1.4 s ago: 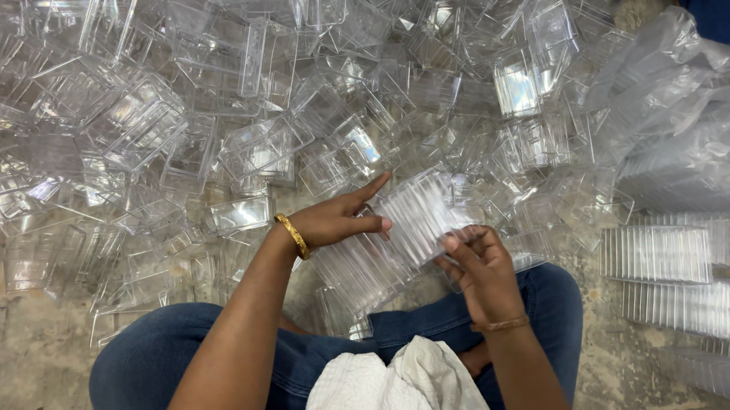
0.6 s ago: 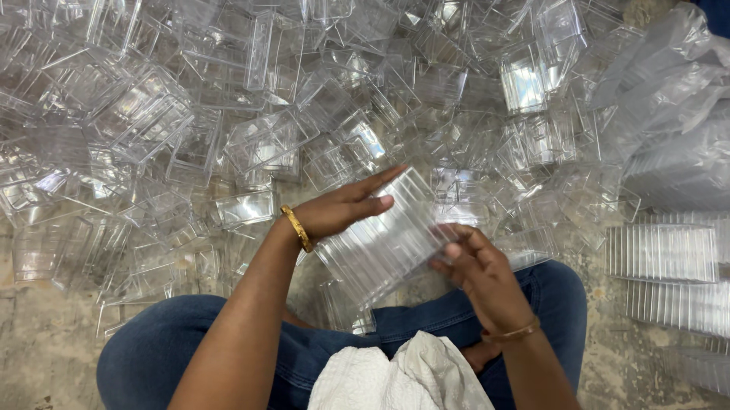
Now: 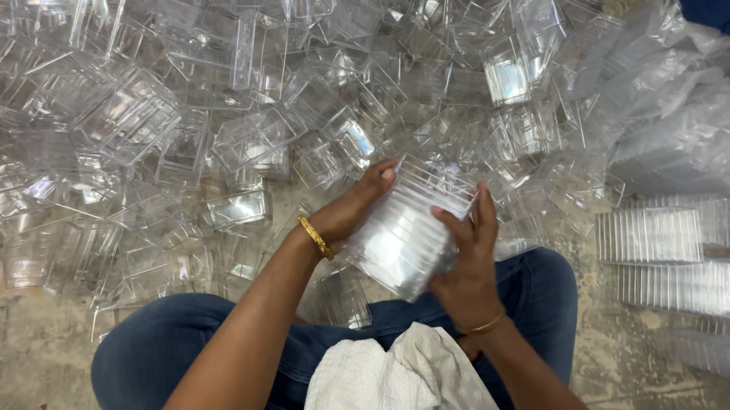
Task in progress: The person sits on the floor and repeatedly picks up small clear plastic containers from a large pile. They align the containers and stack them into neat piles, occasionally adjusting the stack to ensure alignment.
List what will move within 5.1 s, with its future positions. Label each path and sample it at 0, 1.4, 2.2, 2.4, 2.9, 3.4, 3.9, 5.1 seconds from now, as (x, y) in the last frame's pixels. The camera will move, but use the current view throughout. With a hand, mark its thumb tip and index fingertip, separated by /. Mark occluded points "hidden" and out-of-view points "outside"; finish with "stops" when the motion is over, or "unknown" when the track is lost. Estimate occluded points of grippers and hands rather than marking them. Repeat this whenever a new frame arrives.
stack of clear plastic containers: hidden (369, 170) (363, 172) (371, 189) (379, 195) (373, 178) (378, 191) (384, 175)
clear plastic container: hidden hidden hidden hidden hidden (496, 151) (429, 191) hidden
left hand: (393, 170)/(399, 157) (346, 151)/(334, 120) (338, 141)/(333, 141) (344, 155)/(350, 162) (371, 172)/(361, 173) (350, 149)/(351, 147) (367, 161)/(358, 157) (352, 146)/(356, 147)
right hand: (408, 266)/(441, 208) (473, 172)/(471, 163) (408, 238)/(399, 202) (446, 209)/(463, 171) (400, 256)/(383, 203) (490, 180)/(502, 136) (417, 175)/(436, 163) (526, 173)/(520, 146)

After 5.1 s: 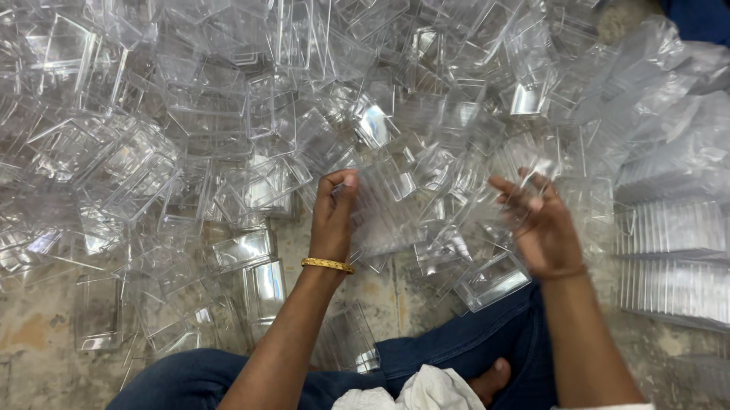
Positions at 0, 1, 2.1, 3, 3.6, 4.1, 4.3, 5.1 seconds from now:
stack of clear plastic containers: (386, 205) (427, 187) (424, 228) (403, 239) (363, 212) (390, 248) (390, 248) (369, 231)
left hand: (352, 178)/(356, 177) (391, 198)/(383, 170) (401, 201)/(399, 173) (398, 214)/(384, 157) (349, 177)/(336, 161) (388, 205)/(385, 163) (389, 204)/(388, 165) (357, 188)/(351, 173)
right hand: (528, 198)/(521, 169) (455, 240)/(482, 185) (557, 206)/(587, 182) (441, 220)/(416, 199) (438, 224)/(431, 220) (430, 204)/(411, 202) (437, 205)/(418, 202) (467, 228)/(472, 207)

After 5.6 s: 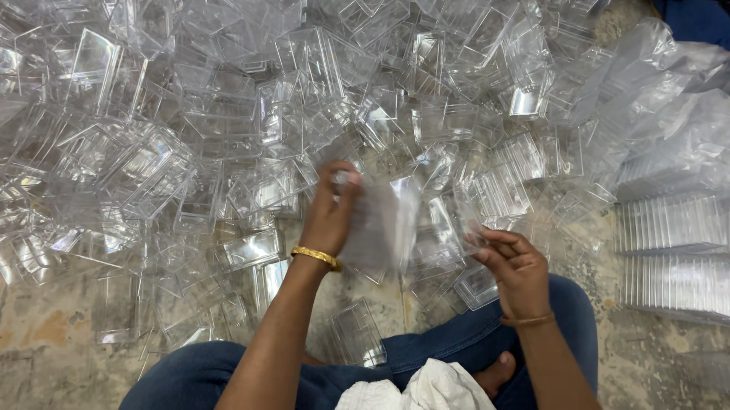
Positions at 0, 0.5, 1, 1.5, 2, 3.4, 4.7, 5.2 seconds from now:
stack of clear plastic containers: (379, 223) (390, 203) (353, 174) (363, 182) (362, 188) (383, 239) (375, 271) (364, 236)
clear plastic container: (447, 228) (424, 237) hidden hidden hidden hidden hidden hidden
left hand: (356, 179)/(353, 173) (350, 178)/(336, 170) (311, 161)/(297, 155) (320, 159)/(308, 151) (318, 159)/(315, 156) (377, 198)/(382, 171) (376, 214)/(394, 195) (338, 181)/(347, 159)
right hand: (480, 253)/(483, 233) (446, 244)/(451, 230) (419, 293)/(409, 263) (387, 315)/(384, 306) (389, 283)/(401, 268) (465, 215)/(456, 198) (460, 281)/(441, 264) (365, 261)/(372, 245)

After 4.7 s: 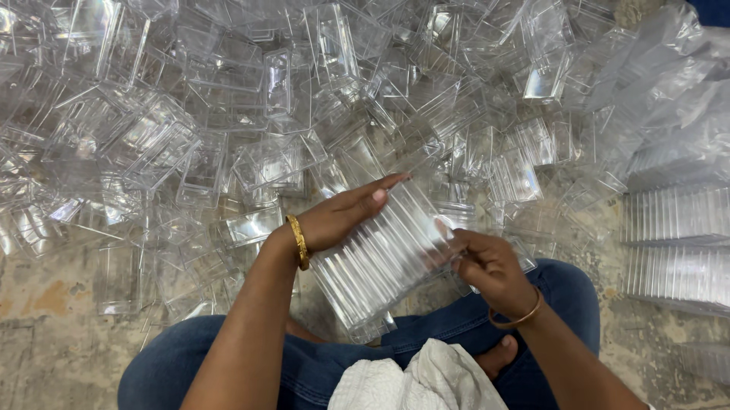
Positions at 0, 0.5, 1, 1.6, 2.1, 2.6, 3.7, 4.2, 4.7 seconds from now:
stack of clear plastic containers: (379, 253) (372, 216) (361, 163) (378, 158) (409, 167) (387, 182) (412, 232) stops
left hand: (384, 193)/(402, 176) (346, 158)/(355, 138) (320, 121)/(307, 99) (329, 146)/(306, 139) (373, 154)/(340, 129) (329, 144)/(379, 139) (409, 203)/(403, 175) (404, 212)/(394, 180) (404, 211)/(401, 188)
right hand: (463, 266)/(445, 249) (368, 244)/(375, 227) (447, 214)/(450, 194) (460, 217)/(447, 197) (424, 211)/(437, 191) (421, 234)/(461, 172) (445, 240)/(456, 205) (458, 234)/(465, 218) (467, 232)/(474, 218)

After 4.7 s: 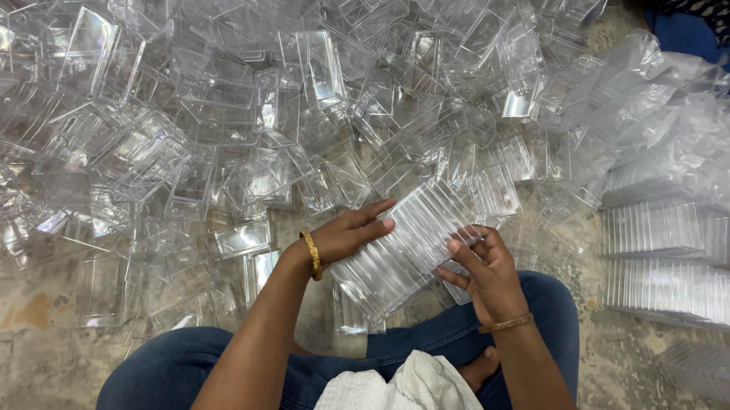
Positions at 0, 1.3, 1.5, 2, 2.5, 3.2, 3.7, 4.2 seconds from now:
stack of clear plastic containers: (399, 248) (425, 241) (574, 229) (662, 286) (675, 304) stops
stack of clear plastic containers: hidden hidden (379, 275) (333, 209) (336, 196) (354, 153) (396, 227) (394, 226)
clear plastic container: hidden hidden hidden hidden hidden (577, 219) (421, 187) (400, 202)
left hand: (391, 224)/(390, 202) (395, 252)/(383, 200) (380, 238)/(373, 194) (313, 192)/(309, 177) (316, 181)/(298, 170) (373, 174)/(342, 152) (393, 196)/(374, 171) (383, 196)/(374, 164)
right hand: (453, 245)/(460, 232) (440, 262)/(488, 224) (573, 251)/(570, 235) (656, 305)/(592, 300) (673, 301)/(623, 298) (576, 235)/(599, 216) (437, 182)/(460, 162) (439, 217)/(418, 220)

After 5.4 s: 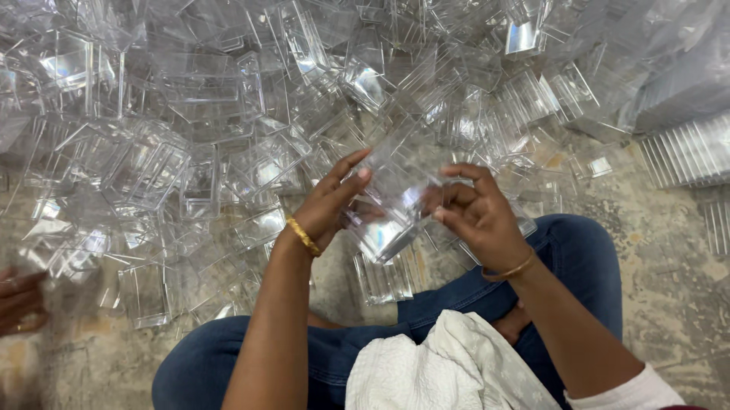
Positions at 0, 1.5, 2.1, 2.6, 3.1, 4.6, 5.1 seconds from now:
stack of clear plastic containers: (386, 211) (379, 197) (392, 223) (399, 220) (396, 216) (386, 228) (395, 237)
clear plastic container: hidden (445, 188) (495, 159) hidden hidden hidden hidden
clear plastic container: hidden hidden hidden hidden hidden (477, 162) (416, 205)
left hand: (364, 174)/(365, 157) (364, 158)/(347, 163) (400, 188)/(385, 172) (392, 177)/(390, 177) (385, 176)/(378, 147) (380, 175)/(388, 164) (399, 190)/(408, 160)
right hand: (439, 214)/(444, 171) (435, 244)/(424, 215) (499, 137)/(498, 136) (519, 134)/(522, 125) (451, 185)/(438, 165) (511, 165)/(484, 160) (449, 216)/(438, 198)

